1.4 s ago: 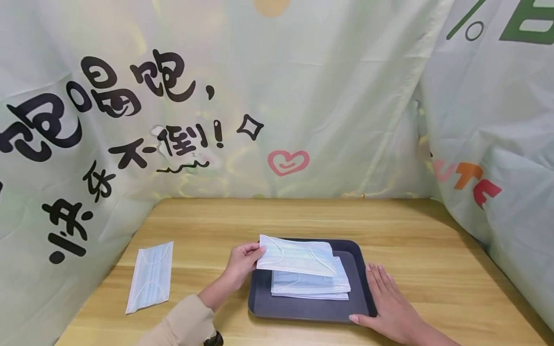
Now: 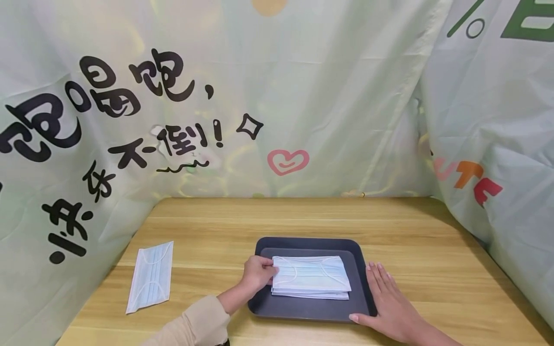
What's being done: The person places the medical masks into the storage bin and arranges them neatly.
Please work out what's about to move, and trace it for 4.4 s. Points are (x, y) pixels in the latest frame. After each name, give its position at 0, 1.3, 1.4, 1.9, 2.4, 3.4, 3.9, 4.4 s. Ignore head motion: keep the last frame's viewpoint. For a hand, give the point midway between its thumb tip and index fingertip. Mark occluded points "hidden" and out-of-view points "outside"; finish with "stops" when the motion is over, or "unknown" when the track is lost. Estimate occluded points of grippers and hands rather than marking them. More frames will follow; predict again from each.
left hand: (281, 269) (255, 266) (249, 267) (224, 276) (208, 289) (196, 296) (201, 290) (215, 279)

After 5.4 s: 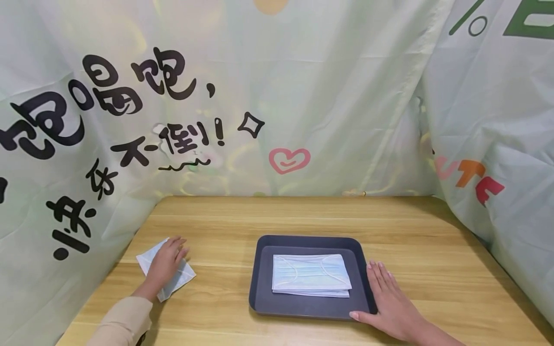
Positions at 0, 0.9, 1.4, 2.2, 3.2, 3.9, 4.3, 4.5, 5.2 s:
light blue medical mask: (165, 269) (167, 270) (170, 268) (174, 264) (182, 263) (193, 260) (202, 252) (206, 250) (212, 243)
left hand: (189, 246) (155, 250) (153, 256) (151, 270) (153, 271) (165, 264) (174, 258) (181, 255) (182, 250)

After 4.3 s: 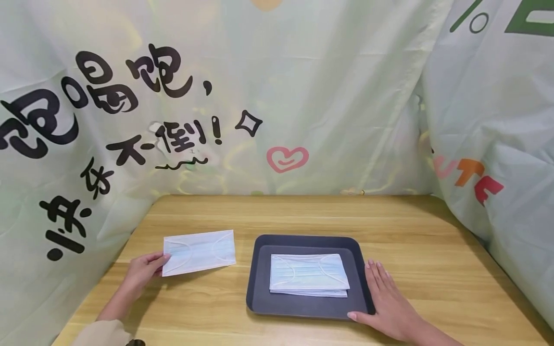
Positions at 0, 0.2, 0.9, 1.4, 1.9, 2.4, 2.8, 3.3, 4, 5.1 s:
light blue medical mask: (199, 252) (203, 250) (210, 243) (226, 246) (254, 252) (274, 254) (291, 254) (308, 259) (310, 268) (308, 270)
left hand: (171, 258) (178, 255) (178, 250) (197, 252) (226, 257) (246, 258) (263, 258) (280, 260) (282, 265) (278, 273)

